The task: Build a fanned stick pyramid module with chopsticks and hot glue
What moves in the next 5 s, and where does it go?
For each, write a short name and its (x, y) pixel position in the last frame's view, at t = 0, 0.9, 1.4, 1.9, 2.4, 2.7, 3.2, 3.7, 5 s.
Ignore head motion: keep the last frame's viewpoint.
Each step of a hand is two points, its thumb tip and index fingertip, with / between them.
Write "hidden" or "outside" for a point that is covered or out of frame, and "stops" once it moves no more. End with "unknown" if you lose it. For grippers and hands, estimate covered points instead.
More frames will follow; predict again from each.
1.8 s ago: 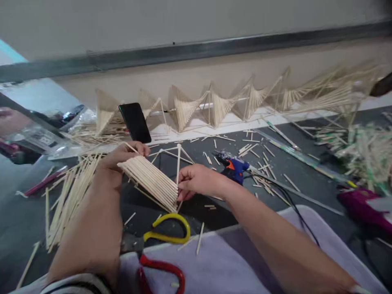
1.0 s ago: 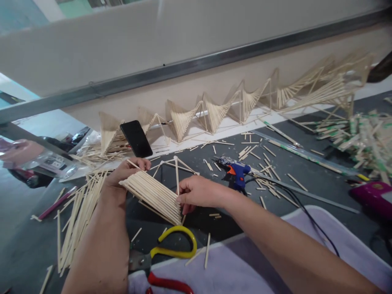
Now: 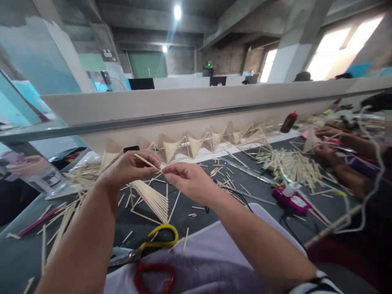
single wooden chopstick: (149, 163) (164, 202) (164, 211) (157, 209) (152, 212) (137, 206) (116, 210) (118, 207) (153, 183)
scissors with red and yellow handles: (147, 253) (147, 253) (147, 253) (147, 253) (147, 253) (147, 253) (147, 253) (146, 258) (196, 197)
left hand: (157, 171)/(159, 169) (168, 208)/(170, 210) (169, 214)/(170, 217) (164, 209)/(165, 204) (163, 209)/(163, 206) (135, 201)/(135, 199) (109, 201)/(111, 199) (120, 205)/(122, 203) (158, 180)/(158, 181)
right hand: (166, 176)/(162, 174) (173, 202)/(171, 203) (173, 208)/(171, 210) (163, 204)/(167, 203) (162, 207)/(169, 202) (158, 219)/(158, 212) (157, 221)/(149, 214) (159, 252)/(147, 247) (204, 186)/(181, 191)

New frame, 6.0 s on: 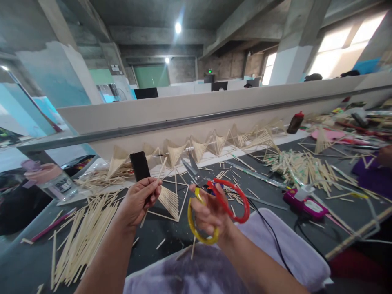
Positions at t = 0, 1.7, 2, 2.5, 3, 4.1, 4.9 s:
single wooden chopstick: (154, 187) (159, 178) (163, 189) (165, 190) (165, 192) (163, 191) (162, 189)
scissors with red and yellow handles: (207, 196) (190, 208) (188, 208) (187, 207) (186, 210) stops
left hand: (160, 181)/(162, 183) (160, 183)/(161, 182) (165, 194)/(166, 188) (168, 195)/(168, 196) (167, 196)/(167, 197) (165, 198)/(168, 195) (167, 193)/(164, 201)
right hand: (218, 183)/(195, 186) (190, 213)/(181, 195) (191, 216)/(181, 197) (190, 215)/(179, 196) (189, 215)/(178, 200) (189, 217)/(180, 202) (186, 219)/(179, 209)

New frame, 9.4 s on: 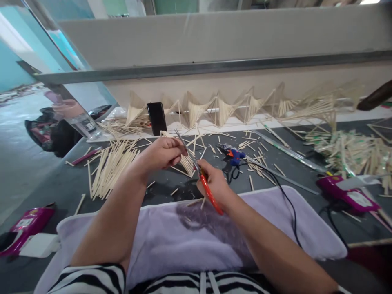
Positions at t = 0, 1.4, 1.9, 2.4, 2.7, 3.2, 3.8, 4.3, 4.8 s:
fanned stick pyramid module: (185, 161) (185, 161) (185, 161) (185, 161) (185, 161) (185, 161) (185, 161) (183, 153) (182, 152)
single wooden chopstick: (181, 149) (166, 168) (181, 174) (183, 174) (176, 160) (181, 152) (172, 135) (165, 158) (179, 182)
scissors with red and yellow handles: (200, 171) (167, 191) stops
left hand: (183, 153)/(186, 156) (163, 171)/(159, 178) (175, 177)/(178, 183) (179, 172)/(178, 178) (181, 142)/(181, 143) (179, 133)/(180, 133) (175, 128)/(173, 132) (176, 140)/(172, 146) (196, 183)/(190, 186)
right hand: (201, 183)/(193, 172) (174, 181)/(167, 173) (185, 185)/(179, 182) (185, 181)/(184, 182) (196, 168)/(192, 166) (185, 170)/(181, 175) (202, 162)/(198, 157) (198, 164)/(193, 153) (197, 165)/(188, 156)

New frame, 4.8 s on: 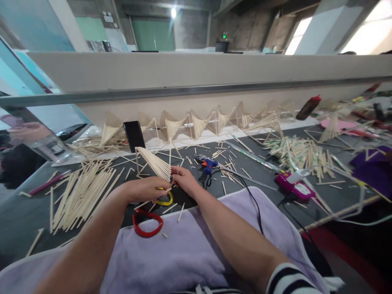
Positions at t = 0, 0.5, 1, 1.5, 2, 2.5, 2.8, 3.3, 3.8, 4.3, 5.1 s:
fanned stick pyramid module: (159, 167) (159, 168) (158, 165) (158, 165) (158, 167) (165, 161) (165, 162) (159, 163) stops
single wooden chopstick: (153, 197) (156, 199) (135, 188) (124, 165) (127, 167) (138, 168) (143, 168) (120, 176) (127, 162) (140, 140) (156, 141)
left hand: (170, 195)/(165, 199) (167, 198)/(160, 201) (153, 186)/(148, 192) (137, 166)/(135, 164) (138, 169)/(135, 171) unknown
right hand: (174, 178)/(164, 170) (173, 173)/(169, 166) (173, 171)/(170, 164) (172, 177)/(165, 169) (170, 168)/(170, 170) (178, 160)/(176, 164) (178, 160)/(178, 164) (172, 167)/(171, 167) (178, 189)/(178, 189) (174, 172)/(171, 164) (171, 165)/(165, 166)

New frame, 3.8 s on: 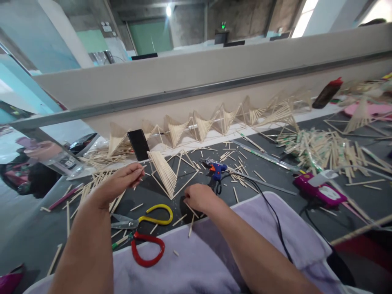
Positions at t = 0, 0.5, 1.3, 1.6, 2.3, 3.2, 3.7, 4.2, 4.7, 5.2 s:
fanned stick pyramid module: (165, 173) (165, 173) (167, 171) (165, 173) (161, 175) (158, 169) stops
single wooden chopstick: (132, 177) (143, 154) (160, 150) (159, 151) (157, 156) (160, 160) (161, 166) stops
left hand: (144, 172)/(144, 177) (156, 154)/(152, 149) (165, 151)/(162, 152) (164, 154)/(162, 154) (160, 159)/(158, 159) (161, 152)/(163, 151) (156, 154)/(157, 154) (154, 154)/(155, 154) (155, 154)/(156, 154) (151, 154)/(154, 154)
right hand: (186, 198)/(187, 198) (181, 181)/(177, 172) (177, 175)/(171, 175) (175, 176)/(173, 179) (172, 179)/(172, 182) (172, 191)/(167, 189) (174, 188)/(170, 184) (175, 184)/(173, 182) (174, 185)/(175, 186) (174, 188)/(174, 188)

